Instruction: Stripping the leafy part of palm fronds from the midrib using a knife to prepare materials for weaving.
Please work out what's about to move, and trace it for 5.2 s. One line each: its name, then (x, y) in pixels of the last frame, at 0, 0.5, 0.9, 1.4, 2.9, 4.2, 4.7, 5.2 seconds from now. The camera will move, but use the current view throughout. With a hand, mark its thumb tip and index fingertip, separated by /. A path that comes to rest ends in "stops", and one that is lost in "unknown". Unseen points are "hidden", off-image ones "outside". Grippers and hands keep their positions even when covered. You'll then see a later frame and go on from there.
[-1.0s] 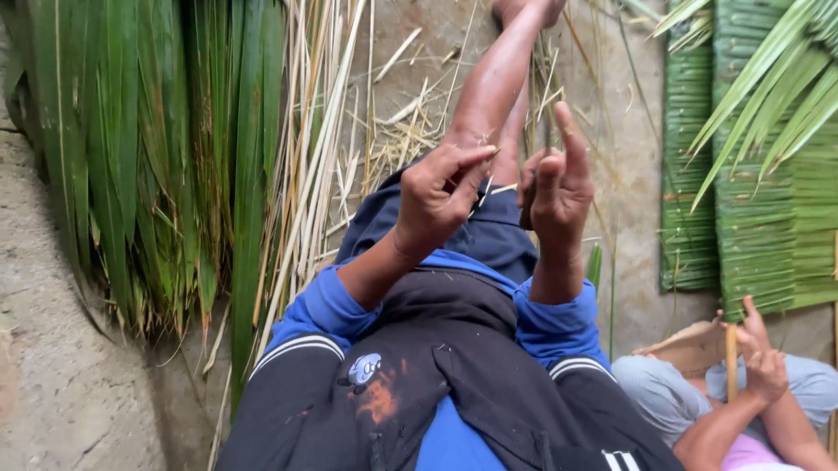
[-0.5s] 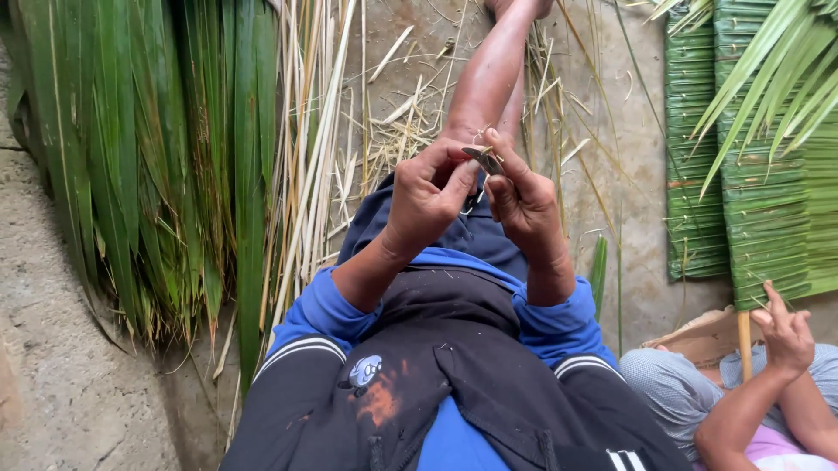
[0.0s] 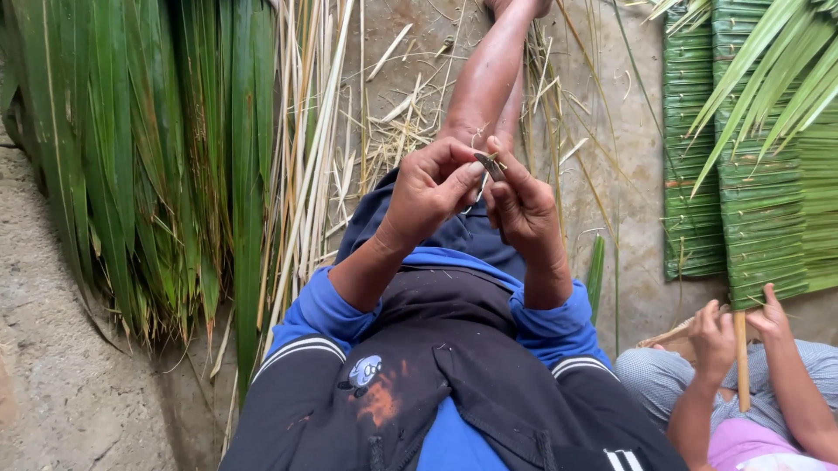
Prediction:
small knife with wooden handle: (494, 174) (495, 176) (497, 177) (489, 177) (595, 153) (482, 161) (513, 176) (492, 163)
thin palm midrib strip: (483, 157) (486, 159) (488, 160) (485, 160) (460, 161) (479, 151) (478, 151) (485, 152)
left hand: (478, 166)/(484, 161) (480, 167)/(486, 162) (482, 169)/(490, 165) (474, 166)/(482, 159) (445, 164)/(451, 160) (481, 164)/(486, 162) (477, 160)/(479, 147) (489, 163)/(486, 149)
right hand: (495, 189)/(491, 142) (497, 192)/(494, 143) (498, 194)/(493, 147) (498, 182)/(484, 148) (604, 145)/(607, 102) (498, 158)/(491, 132) (519, 166)/(533, 115) (494, 171)/(488, 133)

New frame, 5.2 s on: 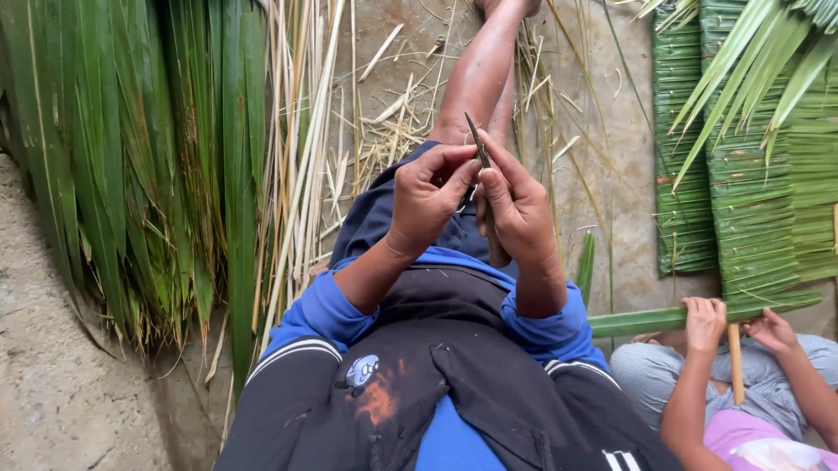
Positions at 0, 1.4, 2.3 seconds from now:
small knife with wooden handle: (484, 164) (489, 125) (487, 104)
thin palm midrib strip: (478, 153) (454, 125) (463, 100)
left hand: (482, 164)/(479, 150) (439, 146)/(443, 131) (448, 126)/(460, 99)
right hand: (487, 172)/(481, 134) (488, 128)/(475, 132) (488, 112)/(487, 128)

